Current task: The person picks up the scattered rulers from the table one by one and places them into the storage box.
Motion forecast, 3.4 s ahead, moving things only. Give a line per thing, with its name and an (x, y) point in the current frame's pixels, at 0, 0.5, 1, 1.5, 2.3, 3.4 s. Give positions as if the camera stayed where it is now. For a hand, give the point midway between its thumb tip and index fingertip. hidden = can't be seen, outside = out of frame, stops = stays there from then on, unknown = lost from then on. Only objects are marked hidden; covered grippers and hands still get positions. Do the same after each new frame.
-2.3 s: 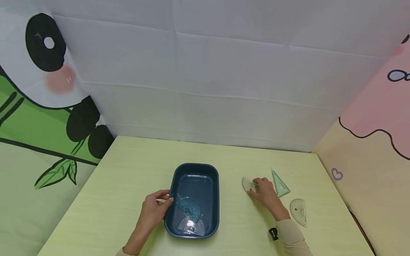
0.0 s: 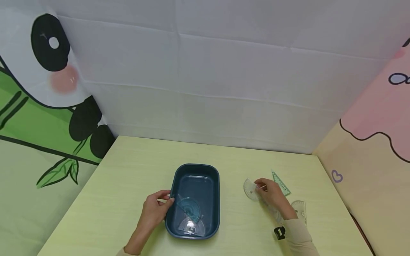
small clear protractor: (251, 190) (248, 199) (245, 195) (240, 192) (229, 187) hidden
right hand: (250, 186) (247, 194) (244, 191) (240, 188) (229, 184) unknown

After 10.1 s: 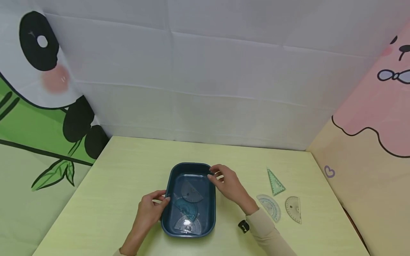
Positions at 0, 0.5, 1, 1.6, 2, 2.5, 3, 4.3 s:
right hand: (204, 173) (213, 173) (222, 175) (231, 179) (236, 182) (243, 186) (250, 190) (264, 199)

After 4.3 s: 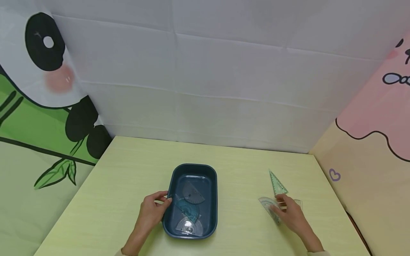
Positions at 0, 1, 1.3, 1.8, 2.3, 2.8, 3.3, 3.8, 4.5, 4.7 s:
clear bluish protractor: (272, 210) (272, 209) (272, 209) (271, 209) (272, 209) (272, 210) (271, 209) (268, 204) (261, 203) (257, 200)
right hand: (267, 201) (266, 205) (265, 205) (266, 206) (268, 205) (270, 204) (270, 203) (267, 198) (260, 194) (257, 192)

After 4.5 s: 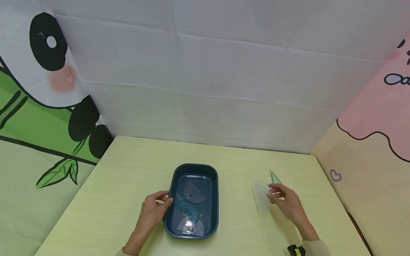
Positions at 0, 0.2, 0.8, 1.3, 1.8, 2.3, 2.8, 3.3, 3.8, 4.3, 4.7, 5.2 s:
clear bluish protractor: (263, 197) (259, 194) (254, 188) (247, 183) (241, 180) (233, 179) (224, 179) (216, 178) (208, 178) (202, 179) (198, 181) (194, 183)
right hand: (261, 189) (259, 187) (251, 181) (245, 178) (240, 175) (232, 173) (224, 173) (216, 173) (208, 173) (202, 174) (197, 175) (195, 177)

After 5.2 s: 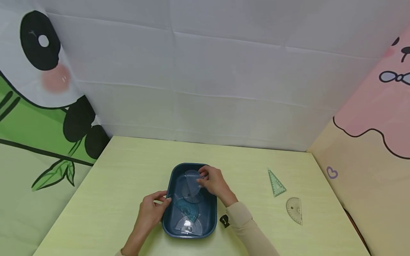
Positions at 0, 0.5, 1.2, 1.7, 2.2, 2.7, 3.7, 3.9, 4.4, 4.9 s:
right hand: (193, 176) (191, 177) (191, 178) (191, 178) (193, 181) (195, 182) (195, 174) (198, 174) (208, 172) (218, 173)

